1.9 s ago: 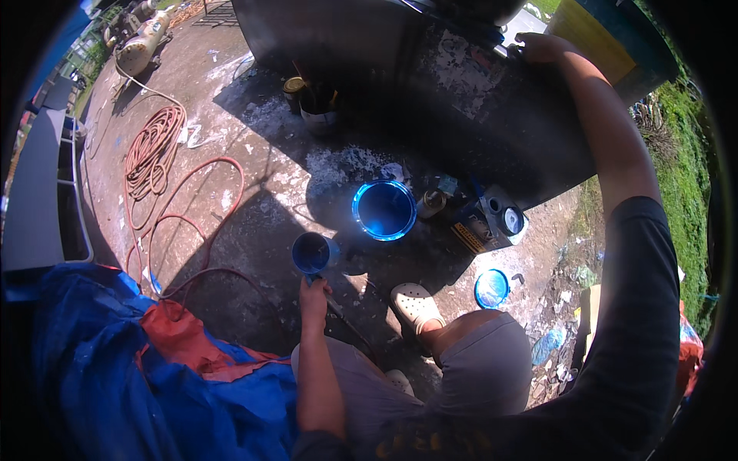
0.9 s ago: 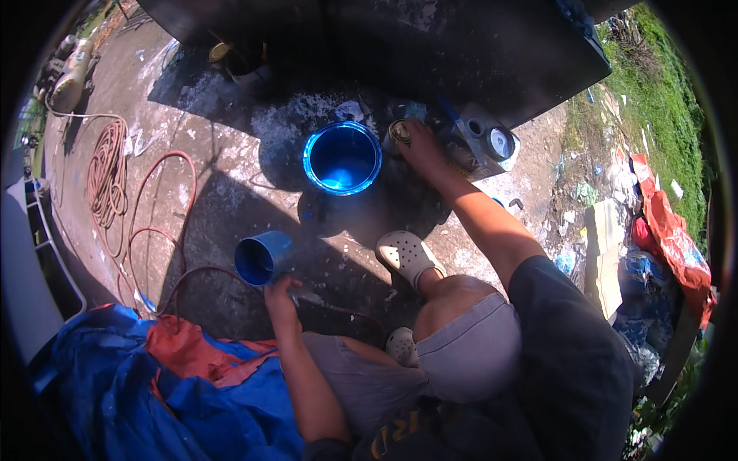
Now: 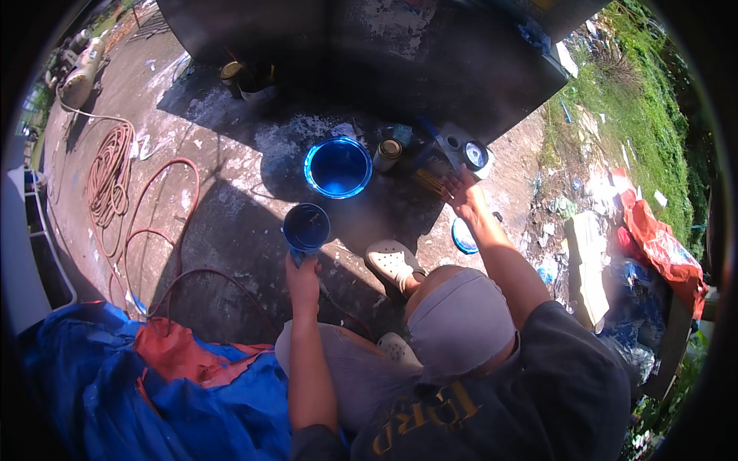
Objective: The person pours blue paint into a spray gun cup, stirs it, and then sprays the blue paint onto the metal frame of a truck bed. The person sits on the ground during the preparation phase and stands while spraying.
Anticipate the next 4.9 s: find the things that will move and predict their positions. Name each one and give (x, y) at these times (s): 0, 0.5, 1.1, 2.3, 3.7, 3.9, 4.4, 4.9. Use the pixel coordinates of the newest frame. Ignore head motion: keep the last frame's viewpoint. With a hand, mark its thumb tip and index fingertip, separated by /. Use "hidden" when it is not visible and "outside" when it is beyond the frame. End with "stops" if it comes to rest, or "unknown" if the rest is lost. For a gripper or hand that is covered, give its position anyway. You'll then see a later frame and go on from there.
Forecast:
spray gun with blue cup: (306, 229) (329, 211) (338, 217) (240, 201) (286, 201) (337, 219) (350, 215) (356, 237)
flat stirring stick: (442, 148) (400, 198) (379, 218) hidden (309, 180) (382, 242) (374, 270) (369, 303)
rectangular metal thinner can: (452, 161) (452, 161) (452, 161) (452, 161) (455, 143) (464, 111) (409, 148) (403, 187)
small round dark-rimmed cup lid: (474, 154) (478, 156) (485, 158) outside outside stops
left hand: (312, 257)/(309, 251) (323, 246)/(310, 237) (335, 254)/(334, 249) (257, 261)/(260, 256) (293, 246)/(290, 238) (311, 263)/(302, 227) (311, 265)/(310, 233) (310, 280)/(315, 259)
right hand: (464, 163)/(451, 170) (471, 175)/(470, 180) (457, 193)/(456, 167) outside (468, 152)/(489, 109) (491, 132)/(495, 63) (465, 159)/(407, 97) (471, 181)/(392, 164)

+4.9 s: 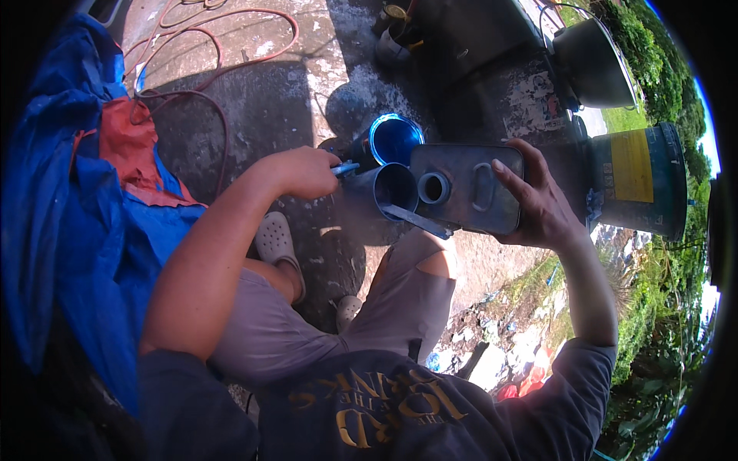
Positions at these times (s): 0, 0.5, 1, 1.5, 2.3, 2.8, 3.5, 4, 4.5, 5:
spray gun with blue cup: (384, 191) (390, 196) (403, 193) (408, 190) (413, 192) (414, 194) (400, 154) (333, 126) (330, 119) (328, 113)
flat stirring stick: (417, 220) (424, 225) (436, 225) (441, 221) (447, 223) (448, 223) (432, 172) (388, 138) (343, 107) (336, 94)
rectangular metal thinner can: (467, 188) (468, 194) (475, 192) (478, 188) (482, 190) (483, 192) (499, 187) (470, 207) (471, 217) (471, 217)
left hand: (326, 185)/(337, 177) (333, 188)/(343, 182) (349, 185)/(356, 180) (354, 181)/(361, 177) (360, 184)/(372, 166) (360, 184)/(373, 168) (354, 170)/(362, 159) (312, 158)/(317, 151) (310, 152)/(315, 150) (305, 150)/(305, 155)
right hand: (495, 229)/(491, 167) (499, 231)/(478, 175) (505, 228)/(479, 169) (513, 225)/(479, 165) (514, 228)/(478, 167) (516, 229)/(482, 167) (503, 221)/(533, 166) (463, 222)/(500, 223) (470, 270)/(459, 270) (416, 309)/(406, 300)

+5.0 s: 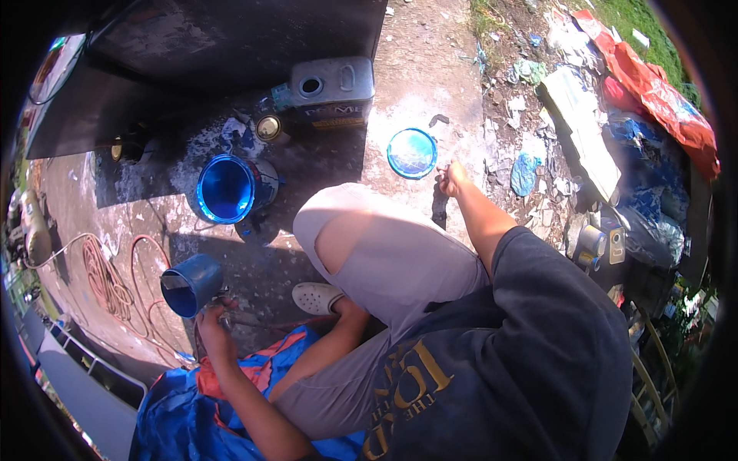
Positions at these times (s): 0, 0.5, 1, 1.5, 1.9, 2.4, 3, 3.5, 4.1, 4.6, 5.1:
spray gun with blue cup: (190, 286) (194, 286) (195, 288) (196, 285) (195, 284) (192, 282) (183, 294) (183, 300) (222, 269) (230, 253) (229, 258)
flat stirring stick: (174, 281) (179, 280) (181, 281) (182, 277) (180, 277) (180, 267) (175, 268) (171, 272) (198, 295) hidden hidden
blue and white paint can lid: (412, 153) (412, 153) (396, 142) (392, 135) (393, 128) (399, 125) (195, 179) (217, 194) (198, 218) stops
left hand: (220, 311)/(226, 305) (224, 313)/(229, 307) (226, 318)/(229, 310) (223, 313)/(230, 308) (223, 312)/(227, 304) (218, 306)/(217, 295) (213, 320)/(214, 312) (216, 328)/(214, 319) (244, 306)/(228, 283) (246, 289)/(236, 269) (248, 293)/(235, 272)
right hand: (453, 157)/(437, 168) (440, 146)/(425, 157) (435, 142)/(422, 155) (428, 138)/(414, 149) (425, 134)/(420, 137) (424, 120)/(425, 124) (231, 162)/(231, 156) (251, 204)/(249, 201) (205, 295)/(191, 280) (186, 309)/(181, 305) (190, 321)/(183, 317)

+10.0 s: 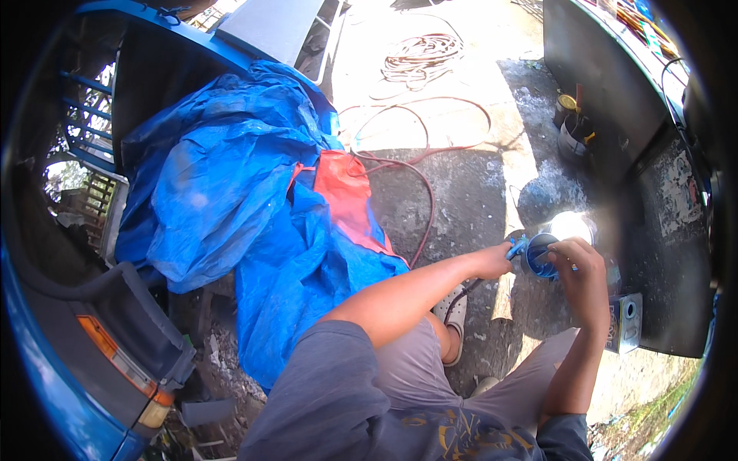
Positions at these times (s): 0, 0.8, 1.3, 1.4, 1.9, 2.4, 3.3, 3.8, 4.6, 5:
flat stirring stick: hidden hidden hidden hidden (564, 254) (558, 255) (555, 244) (551, 243) (562, 249) (552, 259)
left hand: (506, 268)/(515, 252) (507, 268)/(516, 252) (505, 270)/(512, 253) (506, 271)/(513, 254) (507, 275)/(514, 256) (504, 273)/(508, 251) (500, 259)/(499, 242) (504, 268)/(508, 252) stops
right hand: (558, 252)/(559, 246) (566, 250)/(569, 245) (562, 260)/(564, 253) (563, 257)/(565, 250) (564, 257)/(567, 247) (563, 254)/(563, 247) (577, 233)/(577, 233) (562, 249)/(563, 243) (563, 255)/(565, 250) (564, 256)/(566, 251)

